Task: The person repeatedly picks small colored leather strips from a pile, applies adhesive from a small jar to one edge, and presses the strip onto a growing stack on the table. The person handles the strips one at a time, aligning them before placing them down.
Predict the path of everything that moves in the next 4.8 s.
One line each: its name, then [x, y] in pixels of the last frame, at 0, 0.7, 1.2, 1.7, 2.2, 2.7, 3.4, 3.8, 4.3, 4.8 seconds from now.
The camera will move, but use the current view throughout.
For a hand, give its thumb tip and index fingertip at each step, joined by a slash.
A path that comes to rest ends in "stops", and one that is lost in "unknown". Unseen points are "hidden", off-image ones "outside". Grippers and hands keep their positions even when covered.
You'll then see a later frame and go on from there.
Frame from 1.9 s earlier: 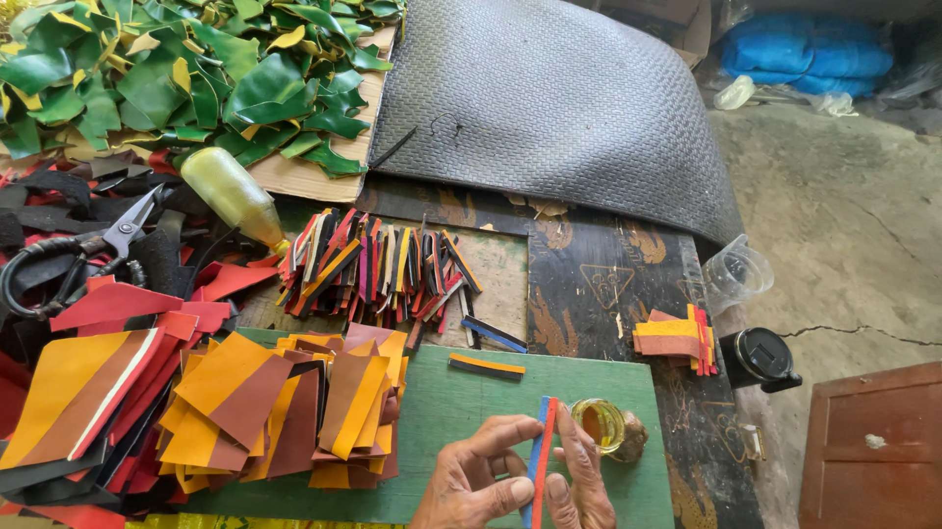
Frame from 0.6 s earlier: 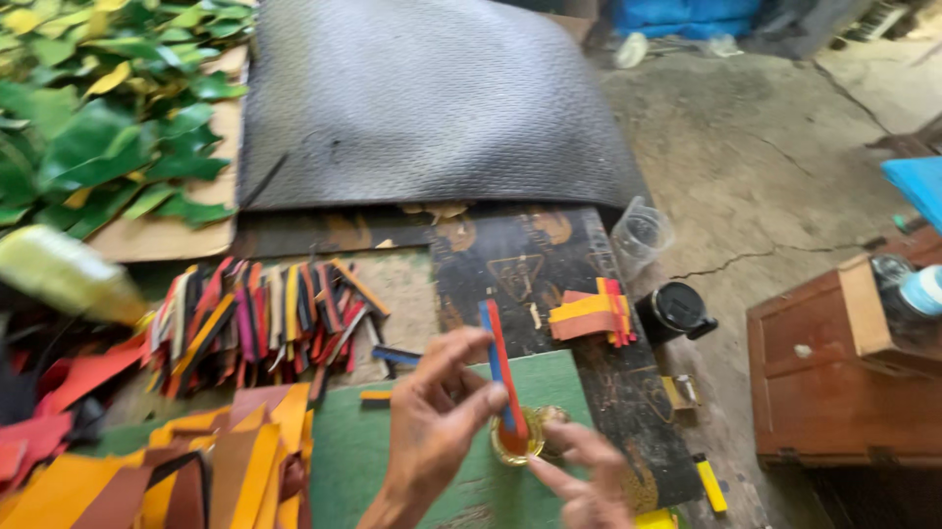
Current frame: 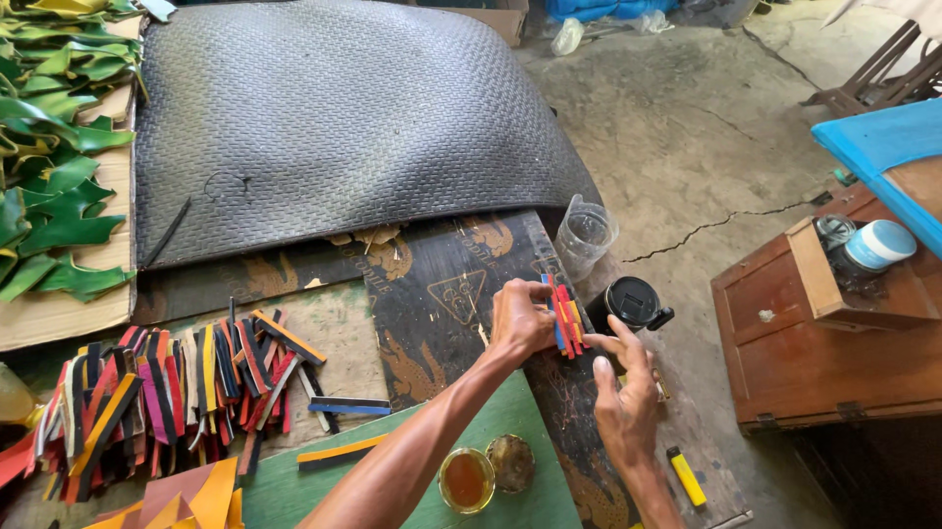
blue and red leather strip: [556, 313] [552, 316] [550, 320] [549, 319] [553, 322] [541, 326] [508, 334] stops
tapered brown and yellow leather piece: outside outside outside outside outside outside outside outside outside [361, 504]
left hand: [559, 312]/[544, 288] [554, 330]/[547, 299] [543, 334]/[546, 300] [543, 335]/[546, 300] [544, 339]/[539, 304] [525, 345]/[543, 296] outside/[154, 477] outside/[160, 486] [347, 503]/[336, 454] [360, 528]/[350, 479]
right hand: [602, 362]/[613, 316] [580, 358]/[584, 305] [583, 355]/[587, 307] [591, 359]/[592, 308] [583, 356]/[586, 296] [585, 359]/[586, 307] [517, 470]/[496, 445] [497, 475]/[446, 454] [504, 471]/[482, 479] [511, 477]/[480, 477]

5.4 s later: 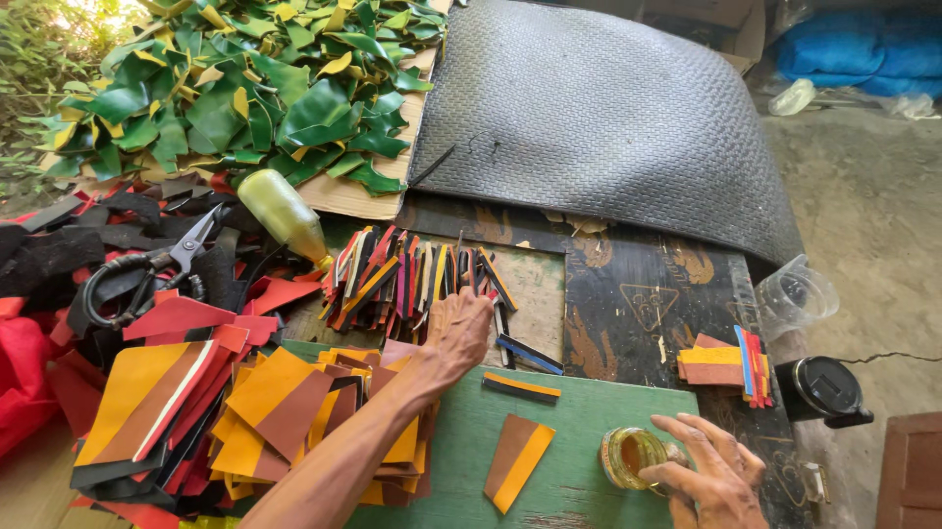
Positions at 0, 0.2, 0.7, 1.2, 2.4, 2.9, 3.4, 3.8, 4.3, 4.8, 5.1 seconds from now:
tapered brown and yellow leather piece: [517, 460] [517, 460] [523, 442] [527, 445] [527, 462] [533, 448] [537, 447] outside outside [549, 519] [551, 517]
red and grey-white leather strip: [480, 294] [489, 297] [492, 297] [533, 371] [527, 410] stops
left hand: [478, 311]/[474, 318] [466, 300]/[467, 306] [473, 308]/[470, 306] [506, 368]/[516, 371] [506, 384]/[505, 380] [554, 508]/[521, 452] [538, 485]/[540, 441] outside/[552, 524] outside [539, 526]/[551, 496] [541, 522]/[556, 492]
right hand: [675, 490]/[649, 474] [700, 480]/[673, 462] [497, 497]/[516, 435] [517, 507]/[527, 448] [674, 477]/[653, 470] [677, 478]/[652, 471] [680, 478]/[653, 470] [641, 509]/[652, 467] [584, 526]/[617, 469] [609, 512]/[610, 467] outside/[590, 478]

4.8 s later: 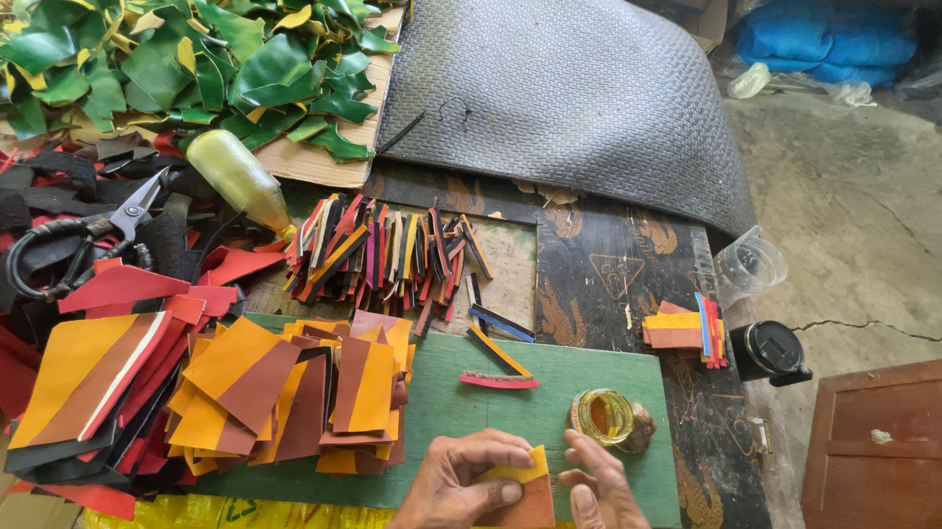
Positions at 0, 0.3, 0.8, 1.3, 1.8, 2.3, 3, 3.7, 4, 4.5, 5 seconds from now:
tapered brown and yellow leather piece: [523, 488] [525, 486] [525, 486] [516, 480] [516, 474] [517, 470] [554, 491] [689, 340] [692, 343] [681, 334] [681, 334]
left hand: [512, 495]/[525, 466] [516, 492]/[530, 462] [516, 492]/[530, 461] [512, 480]/[524, 443] [512, 474]/[521, 438] [512, 469]/[522, 434] [542, 501]/[561, 466] [692, 326]/[698, 312] [691, 329]/[698, 318] [539, 330]/[541, 319] [492, 376]/[499, 362]
right hand: [578, 479]/[579, 437] [568, 497]/[560, 448] [566, 500]/[556, 462] [558, 503]/[552, 470] [549, 513]/[554, 484] [555, 518]/[560, 496] [609, 499]/[593, 447] [708, 487]/[715, 461] [703, 488]/[708, 464] [651, 477]/[630, 449] [638, 454]/[616, 438]

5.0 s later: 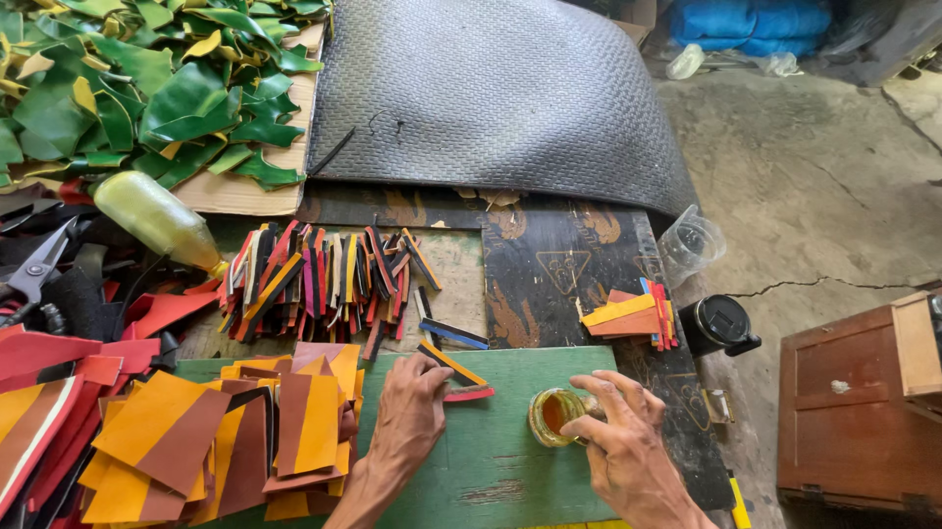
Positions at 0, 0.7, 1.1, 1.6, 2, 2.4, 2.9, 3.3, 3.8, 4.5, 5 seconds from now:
red and grey-white leather strip: [465, 394] [474, 398] [477, 403] [500, 463] [514, 470] [512, 465] [505, 451] [497, 437] [494, 429] [528, 458] [538, 392]
left hand: [444, 387]/[450, 372] [457, 399]/[453, 392] [461, 427]/[471, 428] [493, 462]/[485, 422] [504, 492]/[508, 435] [504, 487]/[506, 428] [498, 473]/[498, 410] [496, 461]/[491, 396] [490, 454]/[488, 392] [515, 486]/[522, 420] [542, 417]/[529, 350]
right hand: [591, 444]/[567, 432] [596, 436]/[574, 430] [593, 436]/[574, 432] [555, 469]/[549, 441] [531, 484]/[536, 424] [531, 493]/[528, 439] [525, 504]/[512, 465] [551, 507]/[527, 480] [521, 519]/[523, 488] [542, 489]/[551, 416] [543, 512]/[545, 457]

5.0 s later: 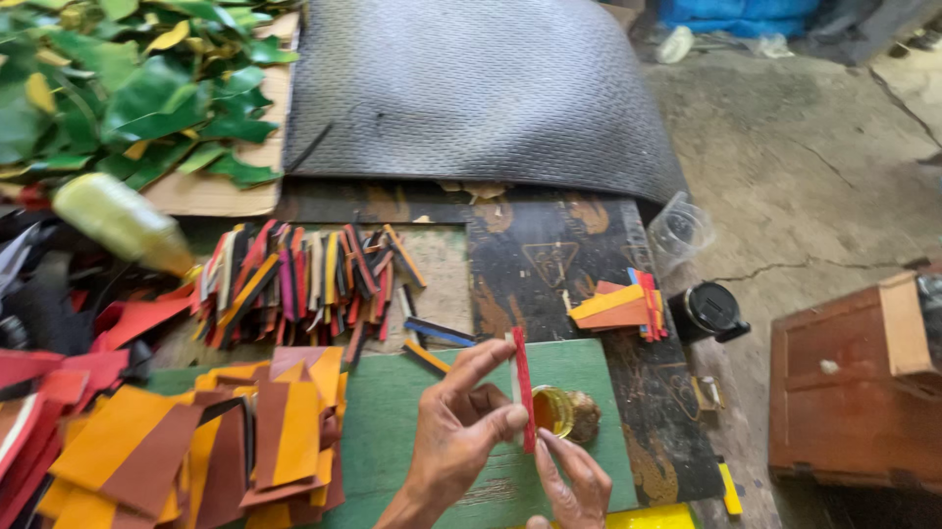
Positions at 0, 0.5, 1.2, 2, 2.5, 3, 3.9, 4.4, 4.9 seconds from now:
red and grey-white leather strip: [523, 388] [640, 314] [631, 314] [636, 306] stops
wide brown and yellow leather piece: [287, 432] [287, 432] [287, 432] [287, 432] [287, 432] [304, 440] [433, 419] stops
left hand: [524, 413]/[511, 346] [642, 307]/[640, 278] [637, 306]/[629, 276] [290, 335]/[300, 318] [297, 442]/[289, 388] [286, 436]/[300, 386] [392, 345]/[380, 330] [295, 268]/[295, 266] [288, 273]/[292, 276]
right hand: [531, 508]/[532, 453] [686, 443]/[688, 411] [680, 457]/[683, 427] [620, 413]/[612, 393] [633, 416]/[624, 390] [631, 419]/[622, 390] [597, 440]/[573, 429] [594, 431]/[577, 426] [586, 437]/[567, 415]

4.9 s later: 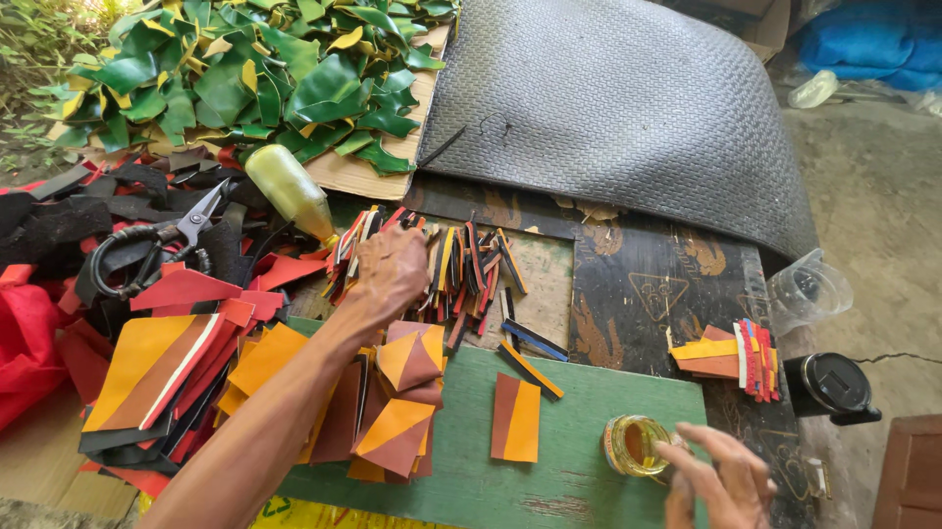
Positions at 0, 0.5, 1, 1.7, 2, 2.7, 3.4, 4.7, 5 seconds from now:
wide brown and yellow leather piece: [515, 419] [511, 411] [531, 445] [536, 444] [536, 445] [535, 449] [526, 458] stops
red and cream leather strip: hidden hidden hidden hidden hidden hidden [505, 315] [526, 379] [541, 403]
left hand: [407, 258]/[409, 262] [423, 288]/[425, 291] [450, 308]/[449, 301] [417, 248]/[384, 231] [439, 193]/[434, 208] [476, 267]/[464, 271] [500, 326]/[500, 319] [491, 373]/[504, 371] [506, 398]/[517, 387]
right hand: [670, 478]/[654, 450] [528, 456]/[527, 416] [545, 483]/[547, 462] [547, 478]/[556, 449] [553, 481]/[565, 450] [541, 479]/[559, 446] [521, 346]/[550, 310] [540, 470]/[571, 415] [575, 403]/[599, 376]

